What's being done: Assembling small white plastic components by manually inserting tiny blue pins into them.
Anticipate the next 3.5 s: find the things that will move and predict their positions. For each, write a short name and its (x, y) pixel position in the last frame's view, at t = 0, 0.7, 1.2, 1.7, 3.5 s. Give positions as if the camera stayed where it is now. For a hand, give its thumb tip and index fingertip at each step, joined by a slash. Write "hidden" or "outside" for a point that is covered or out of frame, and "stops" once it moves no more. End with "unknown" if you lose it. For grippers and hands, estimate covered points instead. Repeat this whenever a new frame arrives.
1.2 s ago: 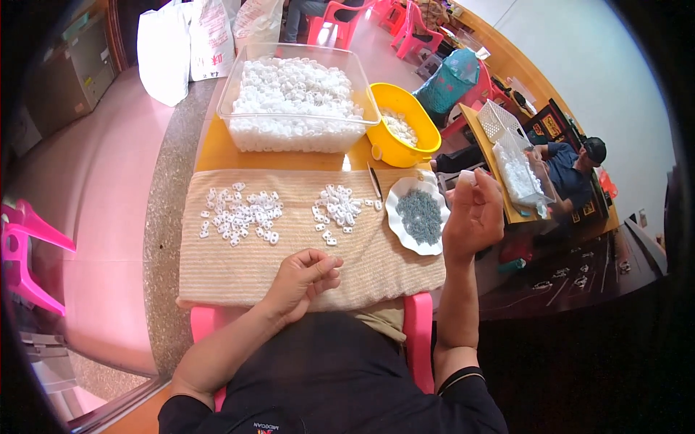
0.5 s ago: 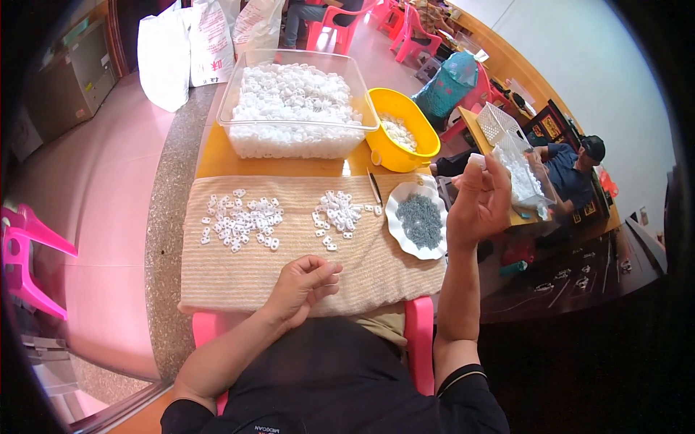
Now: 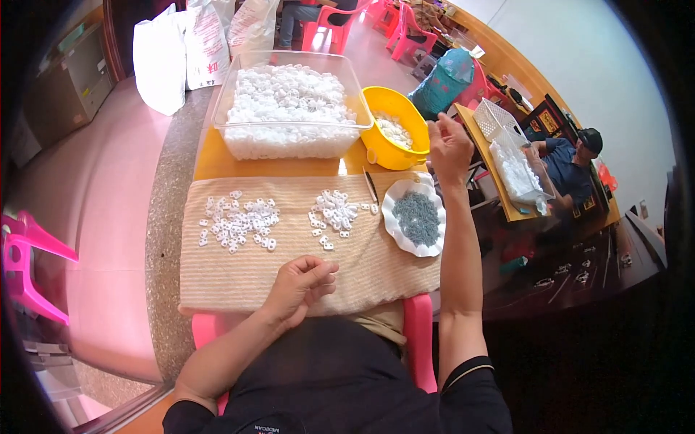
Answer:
right hand: (437, 125)/(443, 119) (370, 217)/(372, 209) (346, 238)/(346, 232) (343, 245)/(342, 238) (403, 211)/(400, 210)

